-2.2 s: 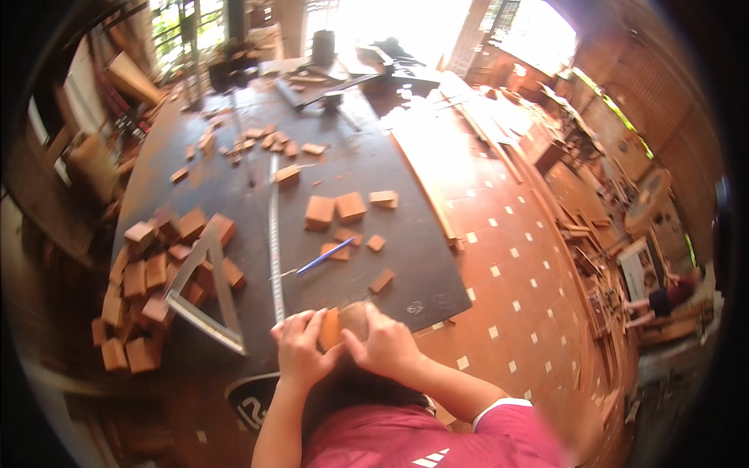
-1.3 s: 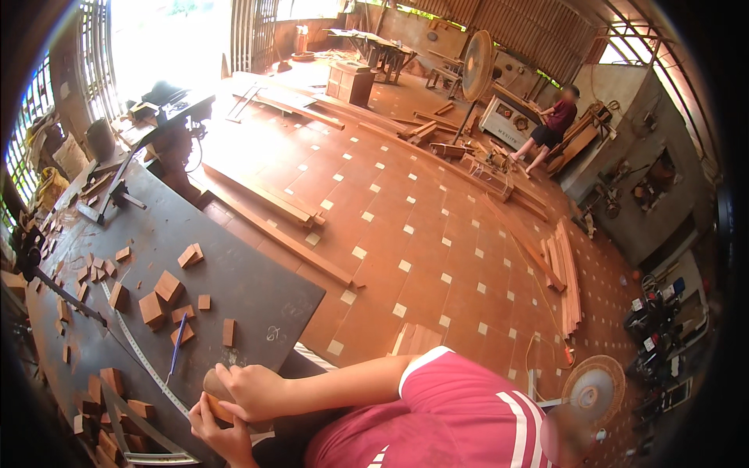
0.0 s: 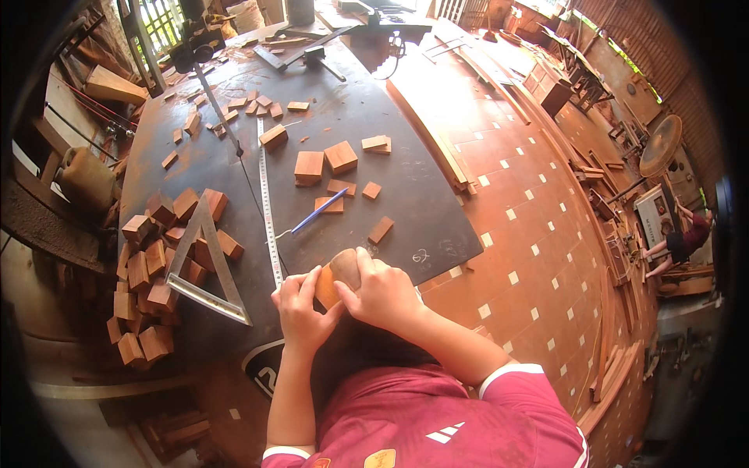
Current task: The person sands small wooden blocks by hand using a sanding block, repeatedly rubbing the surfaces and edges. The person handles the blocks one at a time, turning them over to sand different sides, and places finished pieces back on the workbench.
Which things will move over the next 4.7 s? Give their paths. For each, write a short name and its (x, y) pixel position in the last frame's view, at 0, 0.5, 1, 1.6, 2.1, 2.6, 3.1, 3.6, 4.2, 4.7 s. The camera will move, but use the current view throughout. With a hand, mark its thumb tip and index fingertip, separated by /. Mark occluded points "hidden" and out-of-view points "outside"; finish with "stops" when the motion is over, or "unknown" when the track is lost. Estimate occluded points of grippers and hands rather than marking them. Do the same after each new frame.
brown rounded sanding block: (346, 270) (355, 279) (359, 280) (370, 288) (363, 284) (368, 272) (367, 279) (367, 286) (367, 273) (360, 263)
left hand: (343, 301)/(318, 269) (347, 302)/(320, 269) (347, 302)/(322, 270) (349, 302)/(324, 269) (343, 299)/(317, 267) (354, 312)/(330, 269) (350, 301)/(325, 273) stops
right hand: (339, 288)/(363, 250) (346, 297)/(366, 256) (349, 298)/(364, 257) (361, 301)/(369, 264) (351, 299)/(371, 259) (361, 289)/(369, 245) (367, 298)/(360, 253) (364, 304)/(366, 257) (357, 282)/(374, 250) (350, 272)/(368, 242)

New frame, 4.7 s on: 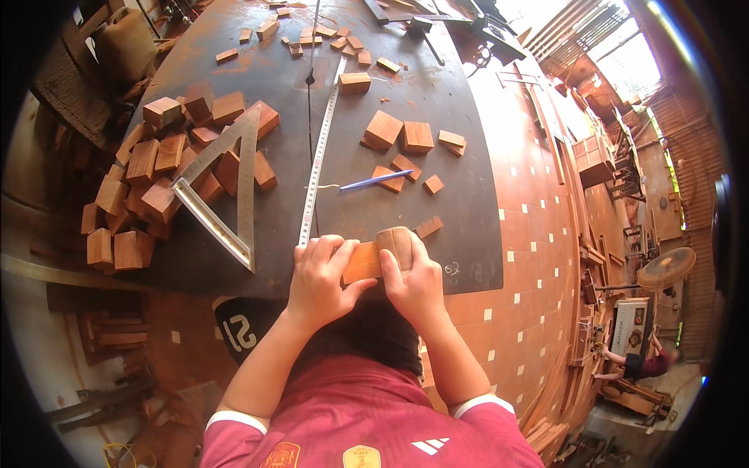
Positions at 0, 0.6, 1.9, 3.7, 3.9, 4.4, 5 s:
brown rounded sanding block: (394, 252) (399, 276) (395, 277) (398, 289) (399, 289) (401, 273) (393, 249)
right hand: (383, 257)/(409, 234) (383, 282)/(409, 254) (377, 285)/(407, 251) (387, 297)/(416, 258) (386, 299)/(415, 261) (386, 281)/(415, 246) (380, 261)/(404, 230)

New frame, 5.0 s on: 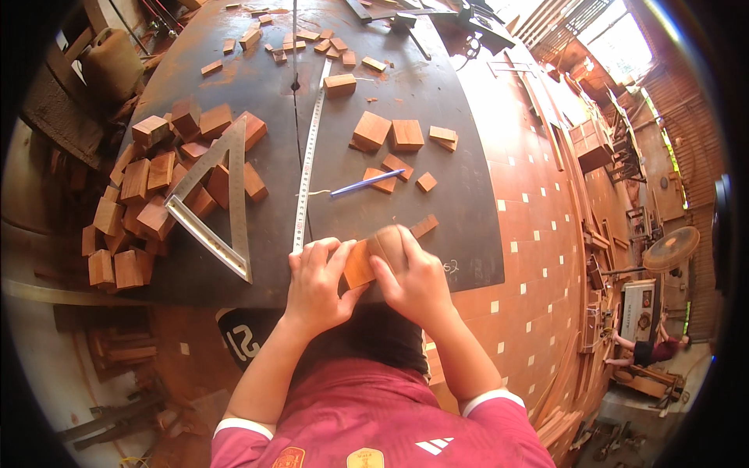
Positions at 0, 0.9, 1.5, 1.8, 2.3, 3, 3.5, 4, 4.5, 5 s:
brown rounded sanding block: (389, 249) (391, 252) (383, 246) (386, 249) (401, 265) (391, 251) (392, 258) (392, 250) (398, 268) (398, 265)
right hand: (376, 262)/(398, 229) (377, 264)/(399, 232) (371, 261)/(397, 225) (373, 259)/(399, 227) (388, 283)/(409, 245) (397, 273)/(392, 232) (396, 280)/(391, 234) (388, 272)/(398, 224) (385, 278)/(408, 236) (383, 271)/(407, 233)

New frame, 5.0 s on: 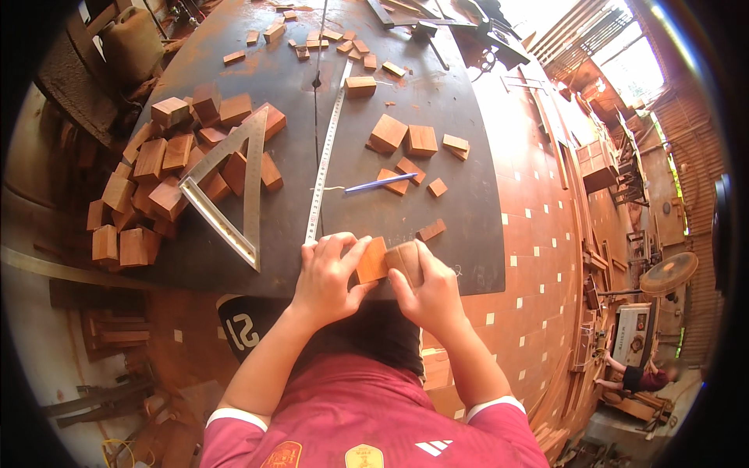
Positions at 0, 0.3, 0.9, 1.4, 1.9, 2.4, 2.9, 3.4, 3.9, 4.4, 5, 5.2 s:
small orange wooden block: (371, 260) (371, 262) (371, 259) (364, 255) (359, 234) (357, 250) (362, 263) (373, 268) stops
brown rounded sanding block: (405, 266) (405, 275) (409, 275) (434, 271) (431, 277) (432, 271) (403, 269) (408, 276) (404, 272) (394, 253) (403, 271) (399, 258)
left hand: (370, 285)/(367, 239) (369, 284)/(366, 240) (370, 283)/(364, 238) (363, 285)/(359, 226) (372, 239)/(332, 215) (360, 258)/(349, 228) (370, 271)/(364, 251) (376, 272)/(371, 255) stops
right hand: (390, 270)/(416, 236) (389, 286)/(418, 248) (392, 279)/(416, 248) (418, 277)/(449, 247) (415, 285)/(446, 254) (417, 279)/(448, 248) (389, 282)/(422, 240) (393, 283)/(423, 244) (390, 278)/(417, 240) (388, 269)/(407, 229) (390, 282)/(413, 240) (388, 271)/(412, 229)

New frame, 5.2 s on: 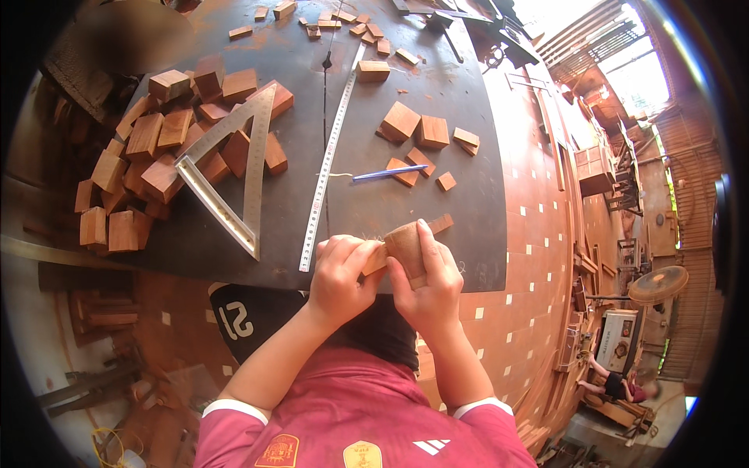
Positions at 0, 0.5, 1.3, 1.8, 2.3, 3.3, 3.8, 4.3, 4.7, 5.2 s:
brown rounded sanding block: (406, 252) (407, 253) (414, 256) (422, 269) (423, 272) (408, 244) (411, 254) (413, 248) (414, 257) (413, 251)
left hand: (379, 265)/(378, 246) (378, 265)/(378, 246) (381, 266)/(380, 247) (384, 268)/(382, 249) (385, 267)/(382, 247) (376, 280)/(373, 219) (377, 277)/(376, 234) stops
right hand: (393, 265)/(422, 223) (395, 264)/(422, 225) (400, 267)/(429, 227) (405, 274)/(431, 237) (408, 274)/(432, 238) (395, 255)/(426, 217) (397, 264)/(427, 224) (400, 260)/(429, 219) (400, 268)/(429, 226) (401, 260)/(425, 222)

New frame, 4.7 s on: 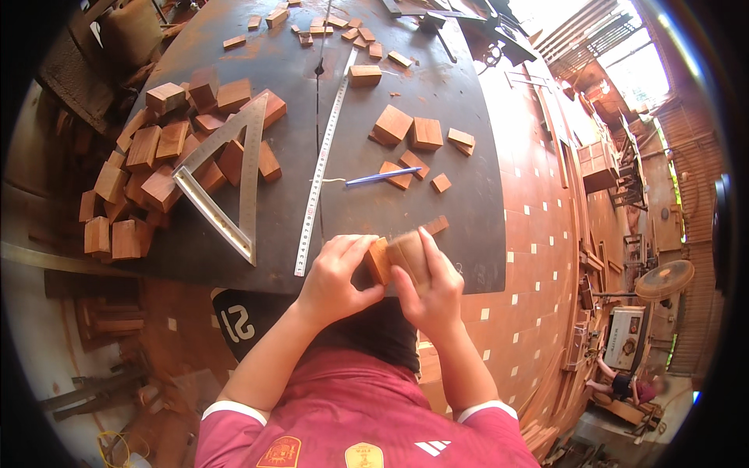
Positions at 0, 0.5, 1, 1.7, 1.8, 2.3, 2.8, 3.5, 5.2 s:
brown rounded sanding block: (408, 260) (408, 253) (408, 246) (421, 270) (414, 254) (415, 264) (410, 248) (420, 271) (413, 270)
right hand: (395, 271)/(423, 228) (395, 263)/(419, 225) (395, 256)/(417, 218) (408, 274)/(426, 238) (403, 260)/(423, 225) (404, 270)/(427, 236) (398, 258)/(421, 222) (404, 276)/(432, 236) (393, 275)/(424, 231)

